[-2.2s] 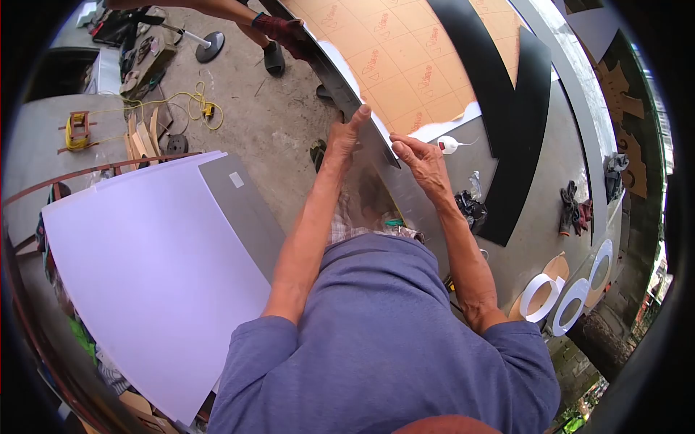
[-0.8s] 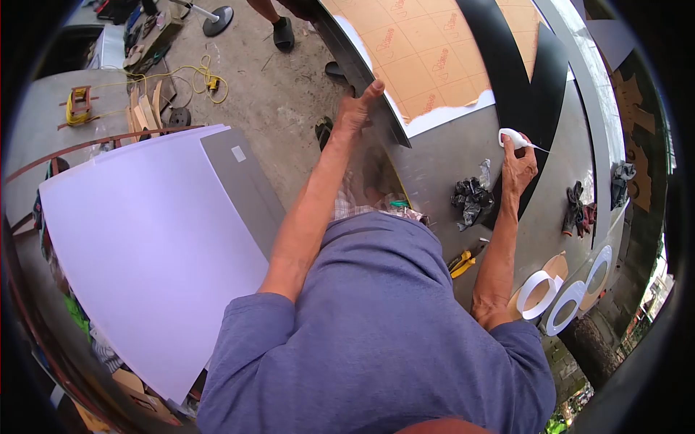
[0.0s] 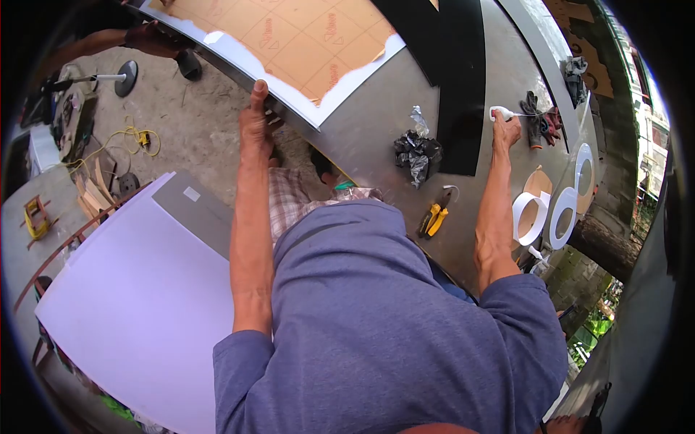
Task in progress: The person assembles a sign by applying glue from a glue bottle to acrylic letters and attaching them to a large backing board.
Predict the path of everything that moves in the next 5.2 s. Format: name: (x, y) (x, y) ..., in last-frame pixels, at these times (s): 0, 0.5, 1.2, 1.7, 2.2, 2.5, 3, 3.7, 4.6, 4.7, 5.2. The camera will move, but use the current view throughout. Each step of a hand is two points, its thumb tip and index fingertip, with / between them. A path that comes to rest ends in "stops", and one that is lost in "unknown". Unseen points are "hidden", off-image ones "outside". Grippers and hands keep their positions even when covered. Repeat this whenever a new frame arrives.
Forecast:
long black-and-gray edging strip: (233, 73) (245, 77) (232, 66) (229, 63) (233, 66) (225, 65) (225, 65) (225, 65) (225, 65) (225, 65) (218, 80)
left hand: (258, 85)/(273, 88) (260, 87)/(273, 94) (257, 88)/(278, 94) (261, 90)/(282, 95) (248, 104)/(268, 104) (262, 151)/(271, 152) (223, 128)/(232, 130) (223, 188)/(220, 190) (168, 49)/(184, 56) (174, 45)/(193, 50) (188, 35)/(208, 39)
right hand: (496, 108)/(506, 114) (489, 118)/(497, 118) (287, 112)/(291, 95) (289, 109)/(289, 100) (351, 94)/(348, 107) (375, 131)/(376, 132) (378, 116)/(386, 113) (407, 53)/(440, 30) (294, 62)/(302, 64) (293, 63)/(302, 65) (336, 59)/(340, 61)

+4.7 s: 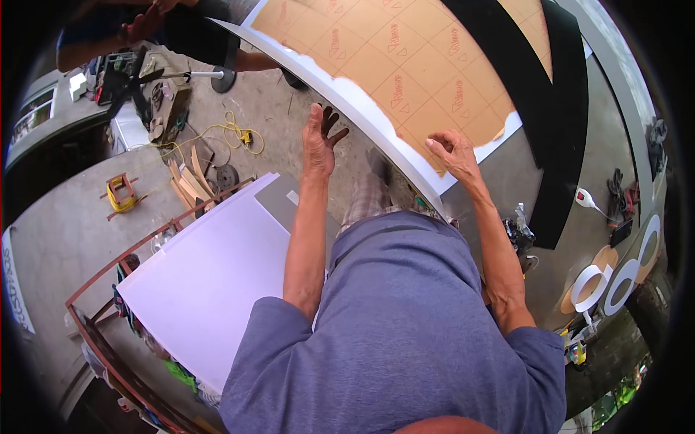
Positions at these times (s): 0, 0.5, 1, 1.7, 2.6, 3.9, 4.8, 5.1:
white glue bottle with needle tip: (584, 199) (584, 199) (584, 199) (586, 195) (393, 83) (275, 20) stops
long black-and-gray edging strip: (343, 104) (341, 119) (343, 114) (340, 100) (344, 103) (334, 97) stops
left hand: (313, 109)/(325, 103) (328, 103)/(341, 94) (323, 101)/(341, 96) (313, 92)/(333, 86) (319, 96)/(331, 90) (325, 98)/(335, 95) stops
right hand: (428, 143)/(433, 139) (467, 150)/(469, 148) (576, 210)/(583, 220) (580, 191)/(584, 194) (401, 98)/(401, 80) (278, 23)/(281, 16) (272, 23)/(276, 17) (272, 23)/(277, 18)

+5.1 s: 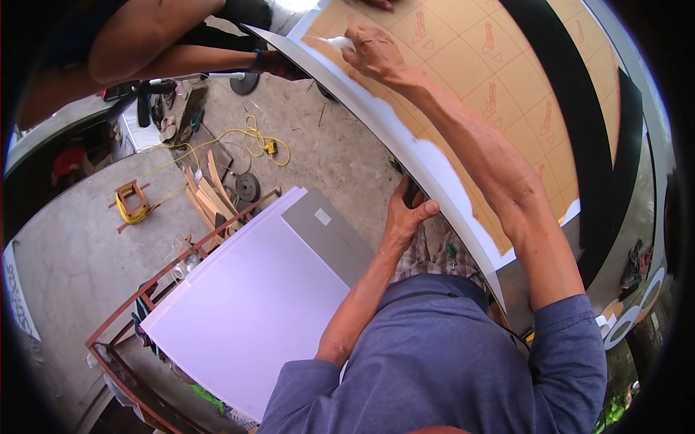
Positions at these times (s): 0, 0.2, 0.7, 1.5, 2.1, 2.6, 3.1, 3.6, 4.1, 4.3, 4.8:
white glue bottle with needle tip: (342, 44) (342, 43) (340, 40) (338, 37) (353, 50) (367, 64) (382, 72) (401, 91) (425, 112) (433, 118) (454, 138)
long black-and-gray edging strip: (397, 145) (397, 145) (396, 143) (396, 143) (400, 146) (405, 152) (408, 159) (415, 168) (422, 176) (426, 181) (431, 183)
right hand: (344, 49)/(348, 40) (344, 49)/(348, 39) (343, 44)/(347, 35) (345, 41)/(345, 33) (361, 56)/(362, 48) (376, 66)/(375, 58) (388, 76)/(388, 64) (408, 96)/(407, 82) (432, 115)/(434, 105) (441, 122)/(441, 112) (459, 143)/(459, 131)

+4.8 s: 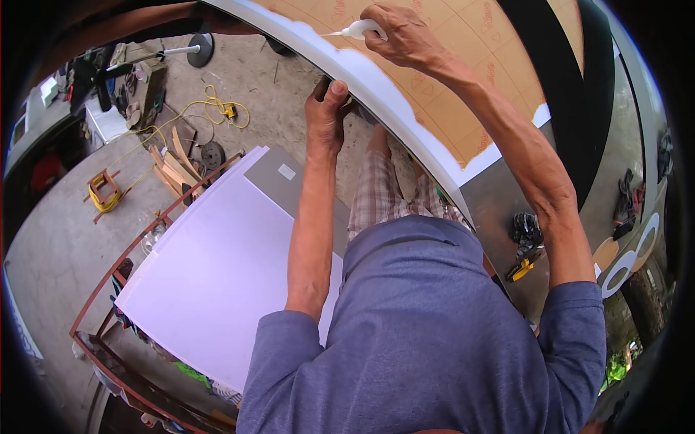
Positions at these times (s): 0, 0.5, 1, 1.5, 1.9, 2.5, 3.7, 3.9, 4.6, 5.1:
white glue bottle with needle tip: (365, 29) (392, 49) (425, 79) (452, 108) (470, 132) (499, 161) (525, 202) (527, 206) (561, 202) (547, 177)
long black-and-gray edging strip: (345, 75) (350, 79) (353, 82) (358, 88) (360, 91) (367, 98) (373, 106) (374, 106) (371, 101) (367, 101)
right hand: (371, 32)/(370, 22) (395, 53)/(393, 39) (427, 82)/(424, 68) (456, 112)/(454, 97) (474, 136)/(472, 120) (503, 165)/(500, 150) (527, 206)/(527, 193) (530, 211)/(530, 198) (558, 212)/(559, 186) (540, 173)/(549, 170)

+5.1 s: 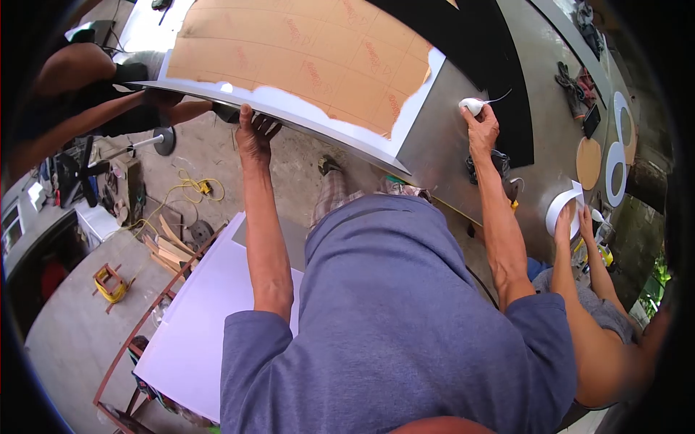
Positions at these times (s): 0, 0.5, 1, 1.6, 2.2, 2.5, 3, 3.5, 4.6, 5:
long black-and-gray edging strip: (277, 117) (269, 118) (267, 115) (264, 121) (264, 120) (252, 119) (253, 118) (250, 114) (267, 116) (265, 118)
left hand: (244, 107)/(256, 102) (246, 106)/(262, 106) (248, 106)/(261, 104) (247, 107)/(251, 108) (245, 108)/(248, 109) (235, 114)/(240, 107) (173, 99)/(192, 107) (167, 89)/(196, 88) stops
right hand: (462, 107)/(470, 100) (452, 135)/(456, 128) (322, 119)/(327, 111) (294, 126)/(300, 112) stops

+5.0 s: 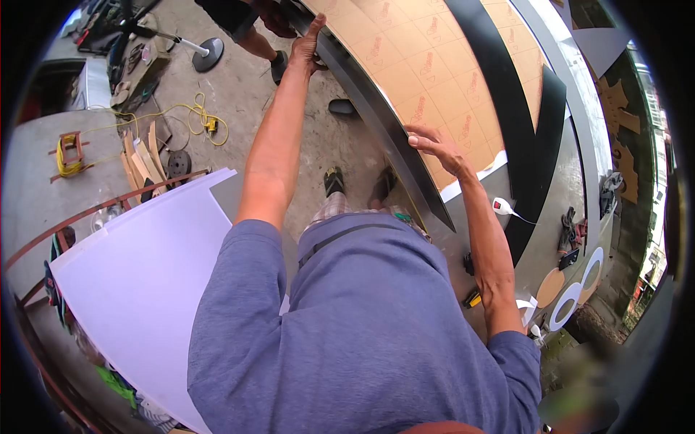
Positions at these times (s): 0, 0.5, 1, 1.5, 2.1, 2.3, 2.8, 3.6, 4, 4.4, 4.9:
long black-and-gray edging strip: (378, 114) (385, 123) (386, 125) (379, 118) (381, 117) (389, 123) (392, 132) (394, 133) (397, 135) (395, 132) (395, 128)
left hand: (321, 17)/(325, 32) (315, 17)/(319, 34) (315, 17)/(317, 36) (329, 34)/(332, 47) (395, 114)/(363, 99) (397, 114)/(363, 99) (397, 118)/(374, 103) (397, 120)/(377, 107) (397, 118)/(378, 105) (394, 118)/(375, 104) (392, 120)/(371, 105)
right hand: (413, 139)/(407, 129) (415, 146)/(409, 134) (423, 169)/(417, 147) (423, 171)/(418, 146) (428, 171)/(421, 150) (439, 182)/(428, 158) (441, 200)/(430, 173) (441, 202)/(429, 172) (441, 203)/(431, 172) (442, 206)/(433, 176) (454, 206)/(444, 185)

